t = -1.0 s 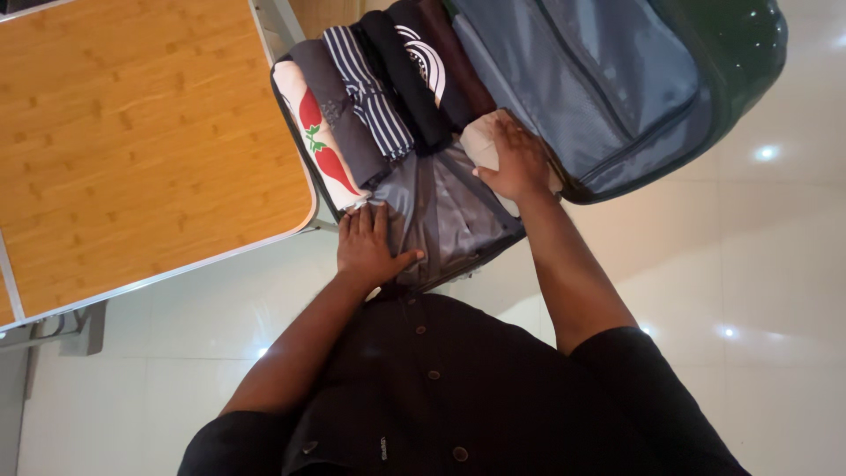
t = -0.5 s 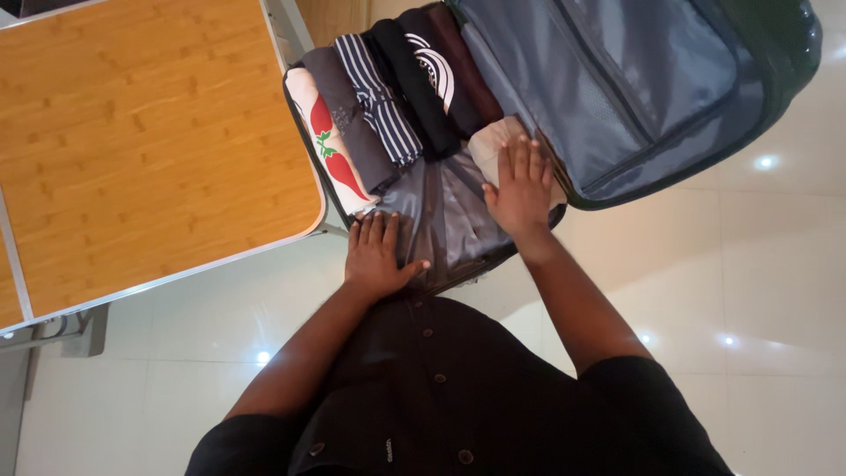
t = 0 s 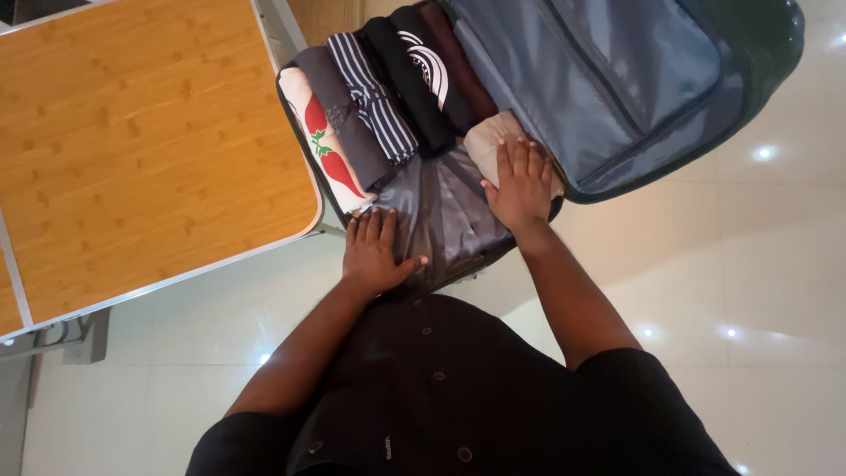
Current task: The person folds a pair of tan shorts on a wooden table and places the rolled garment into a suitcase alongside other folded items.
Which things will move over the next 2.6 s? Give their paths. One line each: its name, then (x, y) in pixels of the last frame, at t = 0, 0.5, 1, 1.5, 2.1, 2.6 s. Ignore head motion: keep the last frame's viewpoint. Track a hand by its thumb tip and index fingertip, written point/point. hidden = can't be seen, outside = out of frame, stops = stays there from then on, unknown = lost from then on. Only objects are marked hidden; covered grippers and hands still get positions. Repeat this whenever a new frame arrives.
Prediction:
rolled tan shorts: (512, 160) (420, 190) stops
left hand: (424, 261)/(389, 208) (398, 266)/(363, 217) (353, 268)/(315, 226) (347, 264)/(313, 231) (313, 258)/(274, 231) (266, 262)/(227, 241)
right hand: (484, 183)/(502, 140) (420, 213)/(425, 179) (369, 235)/(381, 195) (352, 237)/(358, 194) (338, 238)/(337, 195) (321, 230)/(320, 191)

